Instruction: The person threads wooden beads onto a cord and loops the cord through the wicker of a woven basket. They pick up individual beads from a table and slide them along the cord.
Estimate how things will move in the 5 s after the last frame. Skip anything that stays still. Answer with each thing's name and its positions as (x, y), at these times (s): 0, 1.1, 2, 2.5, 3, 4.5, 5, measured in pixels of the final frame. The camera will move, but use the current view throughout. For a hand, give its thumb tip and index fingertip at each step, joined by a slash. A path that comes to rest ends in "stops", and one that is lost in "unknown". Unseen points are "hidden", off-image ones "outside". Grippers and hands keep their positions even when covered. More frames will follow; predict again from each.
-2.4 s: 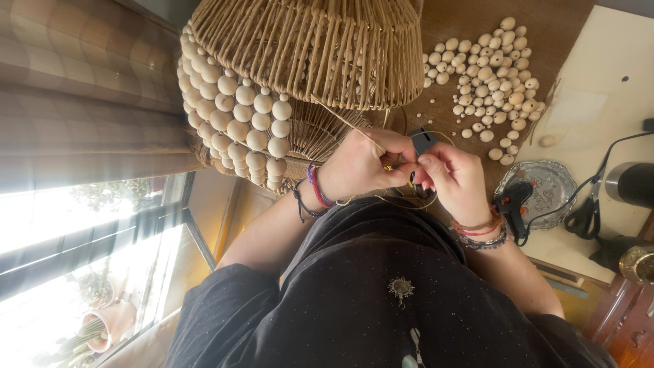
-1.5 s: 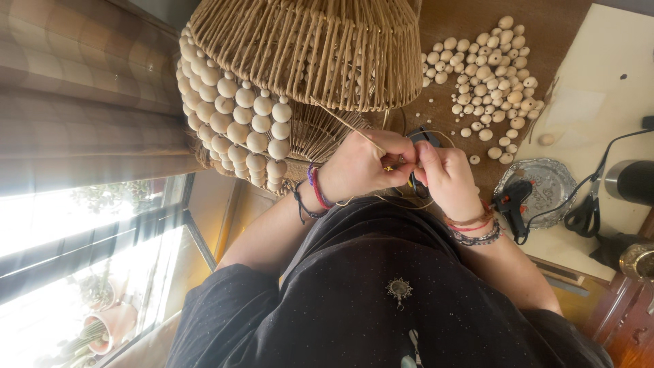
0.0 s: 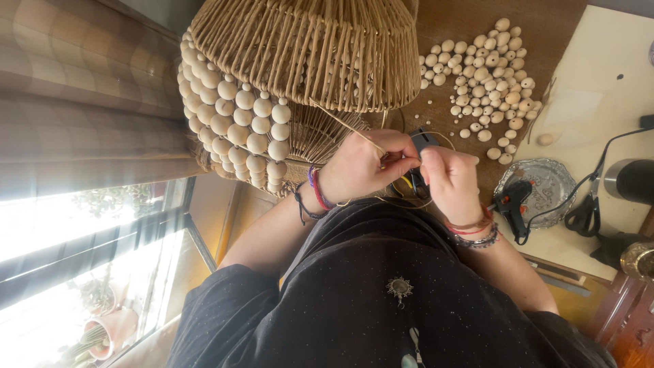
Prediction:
round wooden bead: (465, 133) (465, 133) (465, 133) (465, 134) hidden (465, 156) hidden
left hand: (415, 160)/(413, 163) (423, 163)/(421, 165) (417, 158)/(421, 160) (412, 156)/(421, 159) (420, 160)/(415, 171) (432, 170)/(433, 179) (431, 155)/(433, 168)
right hand: (429, 145)/(427, 178) (429, 157)/(429, 174) (472, 141)/(466, 139) (463, 137)/(467, 130) (415, 157)/(412, 143) (471, 163)/(470, 146) (434, 161)/(431, 153)

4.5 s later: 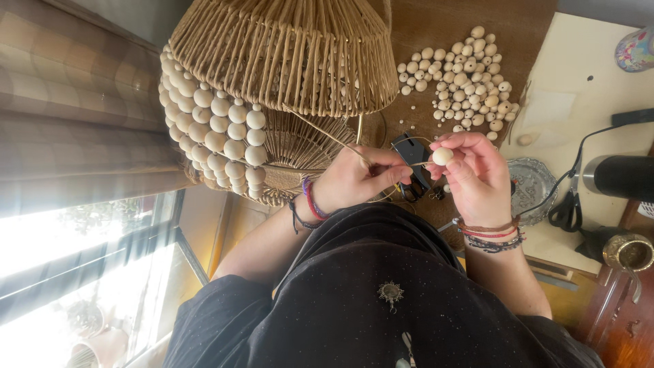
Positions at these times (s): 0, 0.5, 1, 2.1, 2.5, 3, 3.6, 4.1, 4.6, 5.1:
round wooden bead: (442, 156) hidden hidden (374, 187) (374, 187) (377, 187) hidden hidden hidden hidden
round wooden bead: hidden hidden (468, 136) (451, 151) (459, 154) (418, 166) (378, 190) hidden hidden hidden
round wooden bead: hidden hidden hidden hidden hidden hidden hidden (469, 136) (462, 134) (464, 154)
left hand: (410, 170)/(411, 179) (408, 156)/(412, 169) (411, 167)/(411, 171) (410, 169)/(411, 177) (410, 168)/(413, 177) (411, 166)/(415, 178) (410, 172)/(411, 183) (408, 165)/(414, 173) (412, 171)/(415, 178) (407, 171)/(414, 181)
right hand: (448, 163)/(447, 147) (413, 162)/(410, 154) (463, 136)/(470, 126) (456, 162)/(453, 136) (462, 165)/(458, 140) (428, 163)/(422, 152) (457, 144)/(456, 148) (461, 143)/(468, 133) (466, 135)/(470, 126) (485, 155)/(467, 138)

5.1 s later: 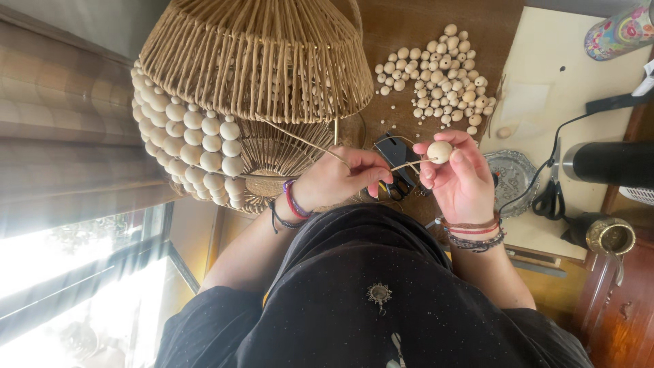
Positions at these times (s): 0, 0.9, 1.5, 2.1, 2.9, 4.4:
round wooden bead: (439, 152) (395, 172) (375, 185) hidden hidden hidden
left hand: (384, 173)/(391, 181) (389, 169)/(401, 163) (390, 175)/(393, 183) (383, 171)/(386, 182) (382, 164)/(382, 180) (394, 173)/(399, 176)
right hand: (459, 152)/(441, 137) (410, 161)/(401, 156) (428, 149)/(420, 152) (470, 126)/(456, 126) (464, 116)/(464, 110) (403, 162)/(398, 158)

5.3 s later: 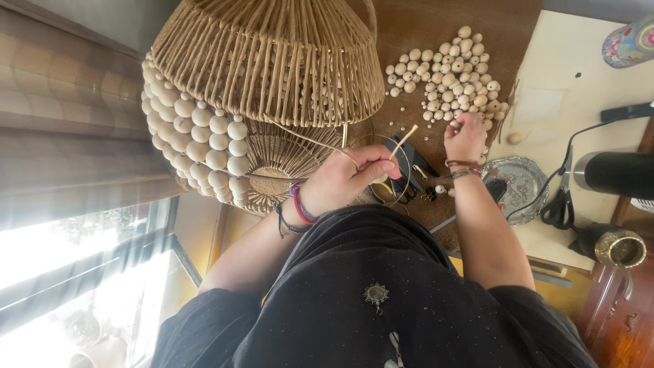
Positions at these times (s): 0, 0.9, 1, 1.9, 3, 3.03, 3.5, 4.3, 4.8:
round wooden bead: (455, 125) (461, 126) (460, 129) (413, 155) (401, 165) (401, 165) (402, 167) (401, 171) hidden
round wooden bead: hidden hidden hidden hidden (453, 118) (456, 120) (445, 144) (412, 166) hidden
left hand: (393, 160)/(398, 171) (396, 161)/(400, 172) (395, 165)/(400, 175) (398, 175)/(401, 184) (398, 174)/(399, 179) (399, 174)/(399, 179) (400, 177)/(401, 183) (399, 180)/(401, 183) (404, 190)/(408, 185)
right hand: (449, 127)/(458, 120) (465, 133)/(467, 114) (465, 135)/(467, 115) (429, 153)/(429, 134) (449, 120)/(458, 115) (451, 122)/(458, 115) (453, 151)/(442, 129) (424, 161)/(416, 152) (416, 168)/(411, 162)

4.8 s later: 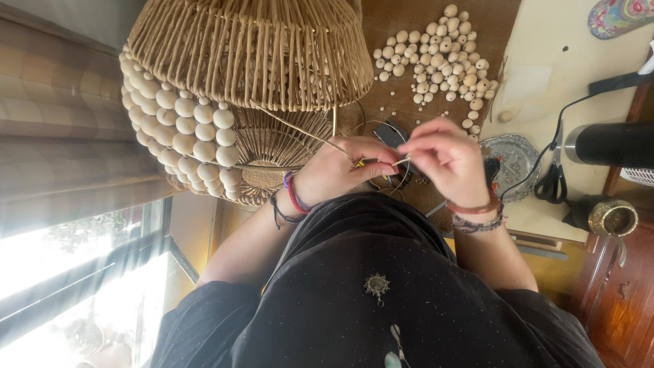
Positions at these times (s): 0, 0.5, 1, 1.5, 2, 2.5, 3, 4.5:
tiny wooden bead: hidden hidden hidden (415, 148) (413, 154) (412, 154) (400, 157) (401, 154)
left hand: (397, 172)/(401, 167) (393, 162)/(396, 163) (392, 159)/(391, 166) (390, 157)/(391, 164) (390, 159)/(391, 162) (390, 160)/(393, 162) (388, 165)/(390, 159) (390, 159)/(390, 156)
right hand: (407, 150)/(402, 144) (418, 127)/(421, 116) (420, 127)/(424, 119) (413, 152)/(416, 143) (414, 154)/(420, 150) (414, 155)/(418, 148) (402, 159)/(406, 153) (406, 154)/(404, 148)

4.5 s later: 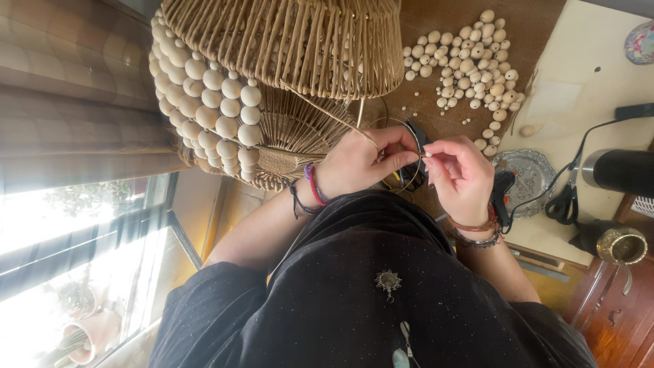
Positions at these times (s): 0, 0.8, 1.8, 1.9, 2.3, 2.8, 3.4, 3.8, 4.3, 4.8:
tan cord: (347, 125) (346, 124) (285, 129) (279, 128) (243, 137) (231, 137) (257, 146) (260, 157) (264, 149) (272, 152)
left hand: (415, 158)/(415, 154) (417, 166)/(417, 159) (345, 174)/(337, 189) (337, 180)/(331, 194) (296, 195)/(295, 209) (267, 203)/(258, 216) (287, 206)/(275, 221) (291, 216)/(282, 225) (291, 209)/(283, 220) (301, 211)/(292, 220)
right hand: (429, 155)/(429, 148) (421, 152)/(420, 149) (488, 153)/(498, 136) (448, 181)/(448, 168) (313, 200)/(315, 194) (310, 203)/(314, 202) (372, 233)/(375, 234) (365, 234)/(362, 234) (378, 247)/(382, 238) (424, 241)/(427, 243)

